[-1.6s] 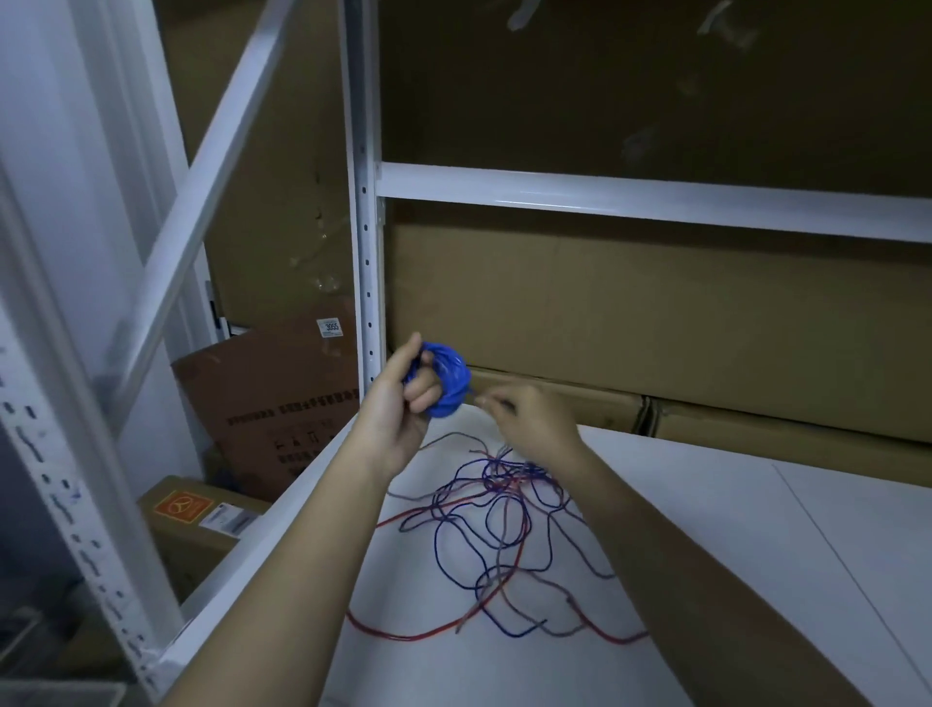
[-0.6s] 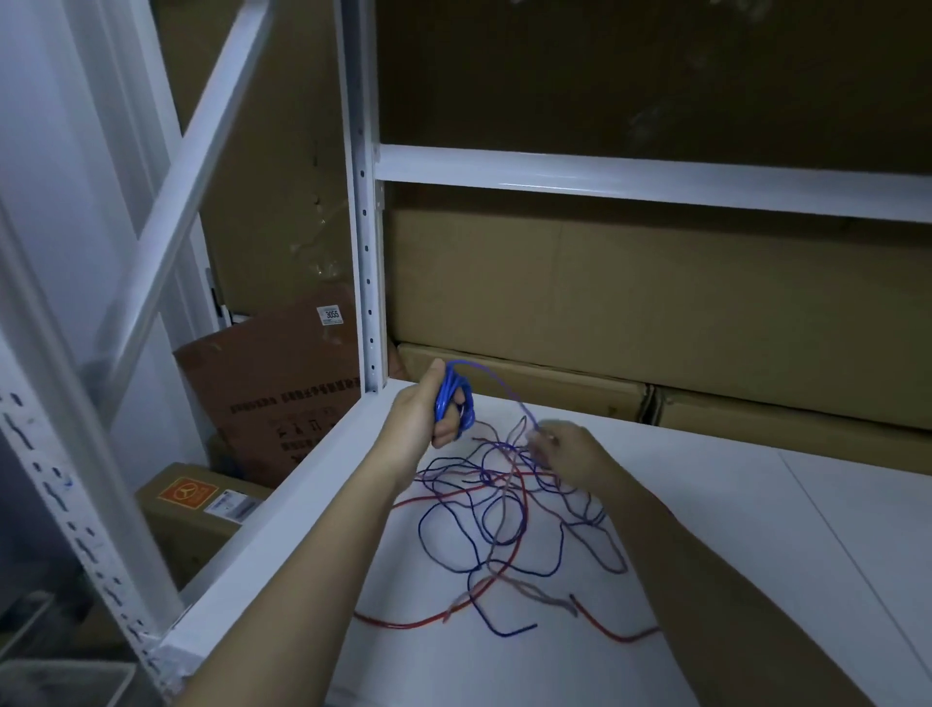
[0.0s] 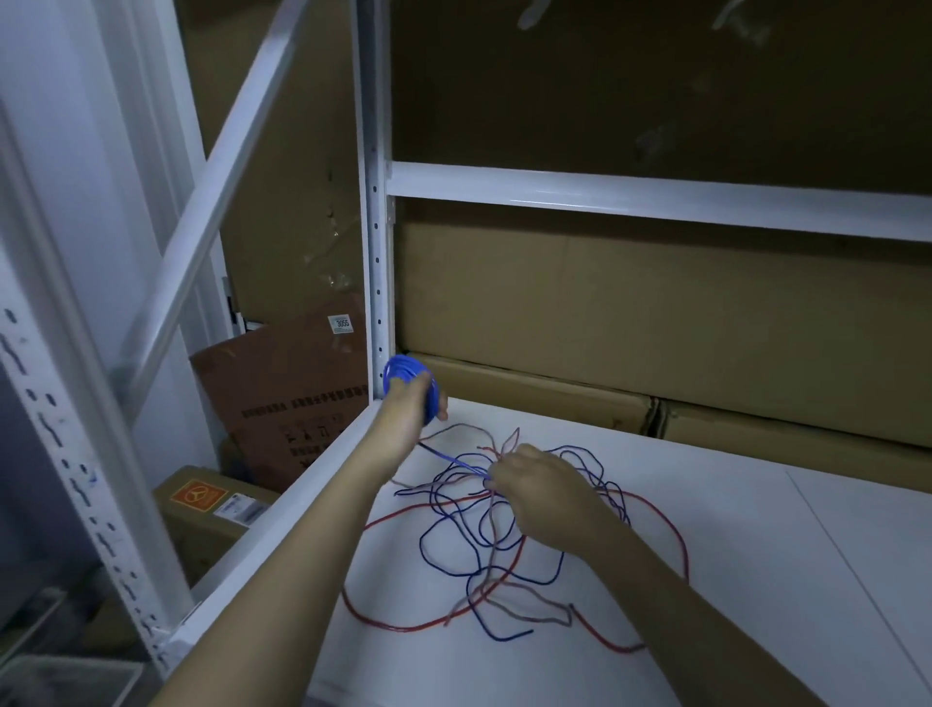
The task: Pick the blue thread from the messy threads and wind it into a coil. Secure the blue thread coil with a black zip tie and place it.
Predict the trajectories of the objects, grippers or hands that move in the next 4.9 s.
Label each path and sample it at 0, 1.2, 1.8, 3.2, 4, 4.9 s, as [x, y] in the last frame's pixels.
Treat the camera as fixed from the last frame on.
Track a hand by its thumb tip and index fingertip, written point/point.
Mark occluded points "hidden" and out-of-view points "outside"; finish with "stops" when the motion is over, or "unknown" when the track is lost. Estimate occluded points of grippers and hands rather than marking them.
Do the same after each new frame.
bright blue cord: [412, 385] [436, 474] [464, 482] outside outside outside
left hand: [422, 374]/[441, 407] [427, 403]/[424, 466] [461, 442]/[459, 465] outside outside outside
right hand: [513, 490]/[499, 489] [442, 456]/[438, 445] [478, 453]/[469, 447] outside outside outside

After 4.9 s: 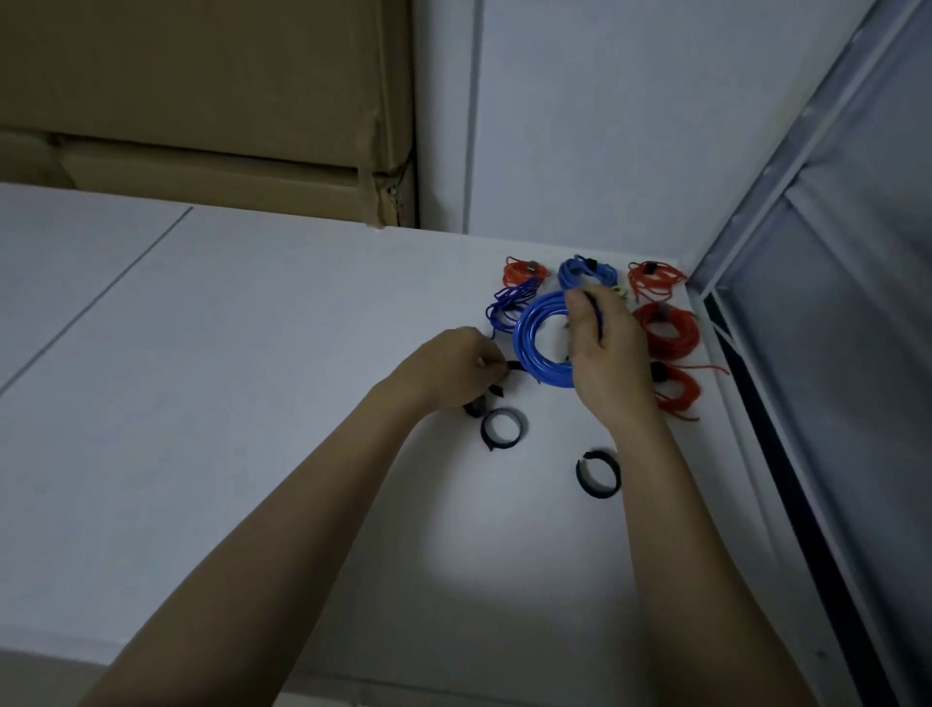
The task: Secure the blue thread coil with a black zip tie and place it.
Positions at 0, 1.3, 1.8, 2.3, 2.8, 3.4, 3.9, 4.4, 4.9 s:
bright blue cord: [553, 338] [508, 370] [500, 371] [512, 378] [505, 385] stops
black strap tie: [510, 366] [516, 334] [516, 315] [532, 330] [510, 353] [526, 351] stops
left hand: [497, 364]/[500, 380] [503, 336]/[512, 315] [501, 331]/[512, 314] [511, 332]/[534, 322] [516, 329]/[523, 333] [516, 346]/[530, 335] [518, 346]/[529, 339] [518, 356]/[530, 339] [511, 333]/[528, 334]
right hand: [572, 290]/[558, 299] [541, 321]/[517, 335] [520, 336]/[508, 310] [530, 341]/[520, 314] [515, 348]/[511, 317] [532, 341]/[524, 335] stops

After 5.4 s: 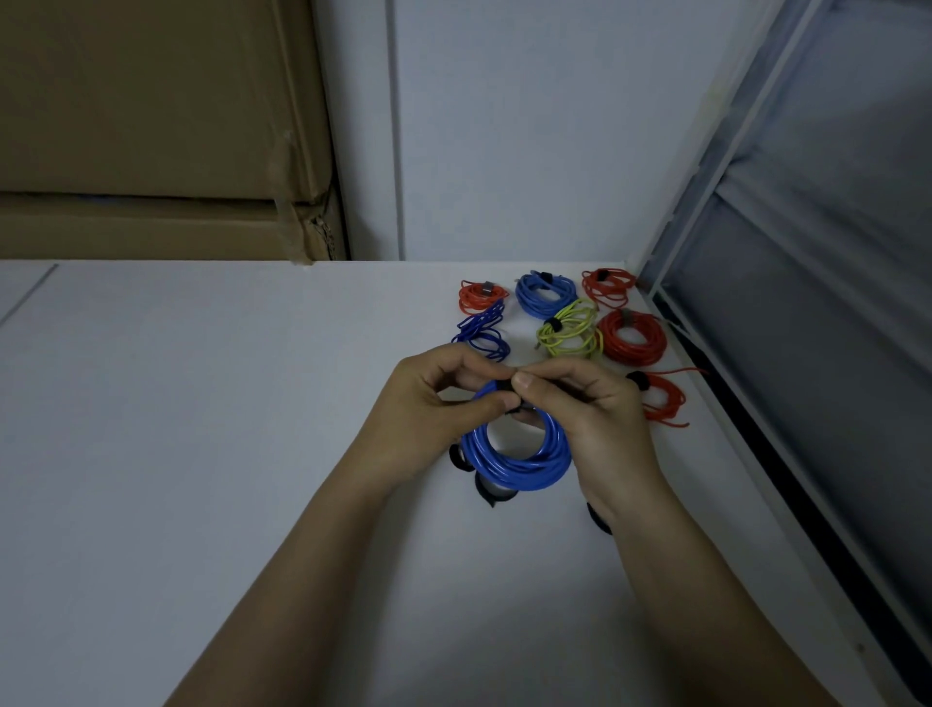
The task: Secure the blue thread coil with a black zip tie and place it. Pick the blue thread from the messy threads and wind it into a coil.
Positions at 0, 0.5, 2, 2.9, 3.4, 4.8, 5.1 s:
bright blue cord: [515, 443] [518, 445] [446, 325] [421, 296] [432, 288] hidden hidden
black strap tie: [507, 388] [500, 390] [418, 293] [399, 283] hidden hidden hidden
left hand: [514, 398]/[516, 374] [516, 406]/[519, 373] [415, 305]/[431, 305] [423, 303]/[399, 282] [95, 320]/[53, 279] outside outside
right hand: [517, 377]/[515, 372] [506, 380]/[522, 377] [519, 301]/[499, 285] [561, 299]/[542, 303] [301, 278]/[291, 262] outside outside

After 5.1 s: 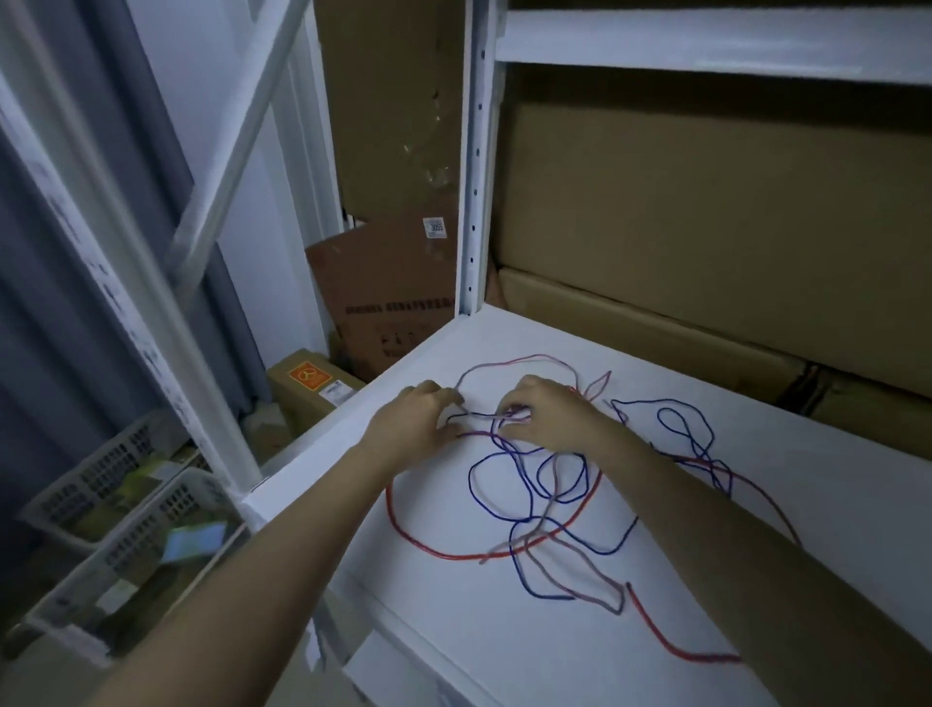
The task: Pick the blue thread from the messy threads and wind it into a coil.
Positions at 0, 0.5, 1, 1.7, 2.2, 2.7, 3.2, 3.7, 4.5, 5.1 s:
thin dark blue thread: [536, 466] [551, 451] [555, 446] [540, 449] [591, 432] [566, 463] [553, 452] [593, 426] [559, 445] [545, 438]
left hand: [464, 423]/[465, 395] [443, 380]/[454, 383] [492, 360]/[504, 360] [548, 278]/[550, 247] [596, 243]/[580, 281] [563, 270]/[586, 275] [506, 304]/[515, 280] [527, 343]/[530, 372] [485, 274]/[507, 278] [510, 292]/[520, 313]
right hand: [500, 431]/[501, 416] [566, 426]/[566, 421] [628, 349]/[612, 347] [543, 339]/[521, 345] [696, 223]/[669, 233] [576, 361]/[555, 376] [518, 391]/[502, 401] [574, 321]/[566, 322] [530, 361]/[516, 378] [545, 297]/[523, 326]

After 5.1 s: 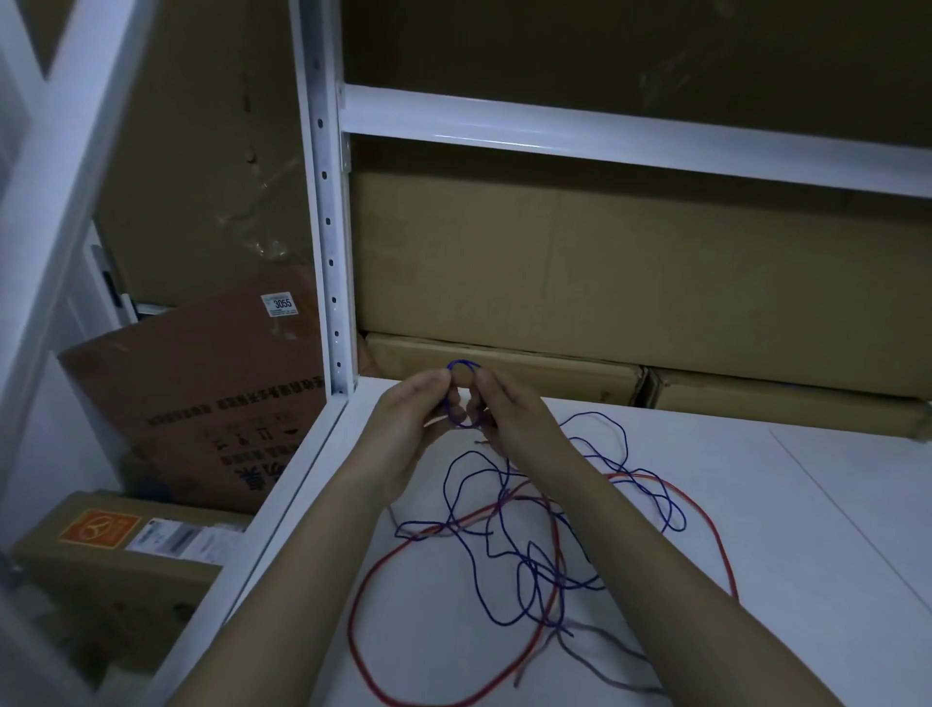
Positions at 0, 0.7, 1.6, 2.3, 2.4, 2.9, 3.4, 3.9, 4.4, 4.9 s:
thin dark blue thread: [510, 510] [513, 529] [510, 501] [504, 513] [513, 511] [520, 498] [525, 485] [520, 505] [508, 507] [537, 499]
left hand: [446, 371]/[472, 392] [405, 355]/[435, 363] [427, 386]/[453, 403] [422, 412]/[433, 406] [434, 419]/[447, 429] [451, 394]/[463, 434] [417, 378]/[441, 384] [468, 430]/[467, 473] [428, 377]/[453, 376] [507, 462]/[468, 476]
right hand: [481, 368]/[465, 402] [447, 426]/[435, 466] [485, 413]/[469, 420] [476, 460]/[469, 470] [486, 446]/[480, 452] [482, 387]/[515, 411] [454, 463]/[455, 478] [494, 430]/[489, 432] [472, 453]/[462, 454] [530, 474]/[531, 472]

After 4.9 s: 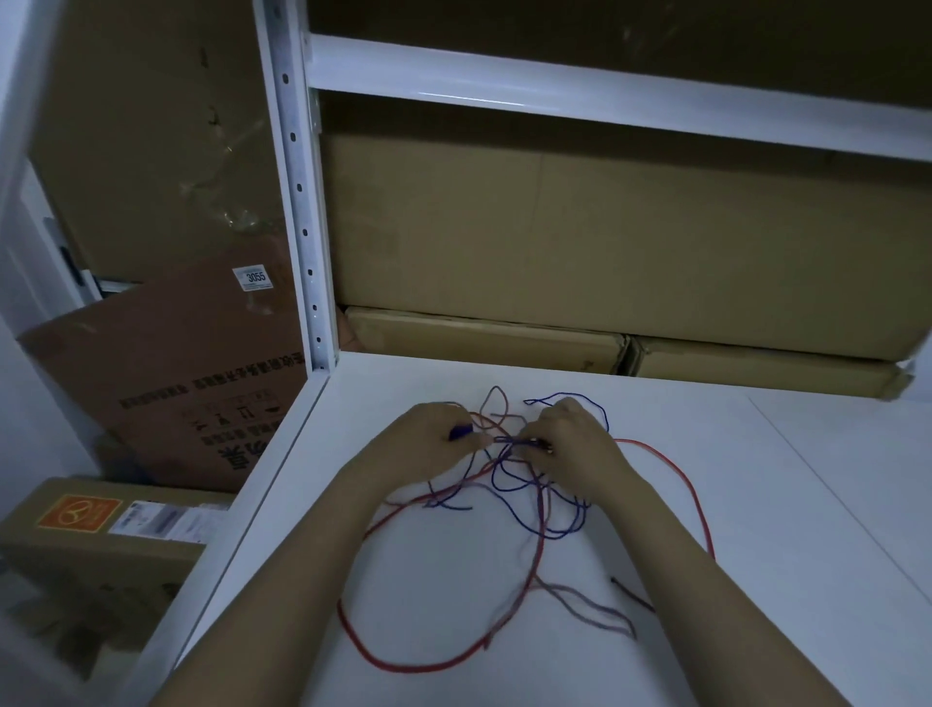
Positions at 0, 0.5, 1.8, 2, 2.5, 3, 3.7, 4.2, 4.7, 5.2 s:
thin dark blue thread: [521, 466] [511, 455] [511, 466] [518, 458] [505, 456] [502, 453] [517, 472] [514, 446] [478, 451] [492, 461]
left hand: [491, 431]/[452, 445] [453, 354]/[437, 391] [459, 386]/[451, 428] [456, 379]/[452, 423] [444, 353]/[439, 401] [419, 337]/[419, 380] [465, 343]/[464, 385] [472, 345]/[471, 396] [422, 342]/[448, 343] [469, 405]/[454, 416]
right hand: [514, 442]/[515, 440] [528, 438]/[538, 423] [553, 433]/[554, 421] [592, 423]/[578, 406] [577, 391]/[564, 371] [529, 368]/[520, 366] [502, 381]/[491, 370] [511, 339]/[502, 366] [460, 433]/[480, 460] [489, 411]/[477, 421]

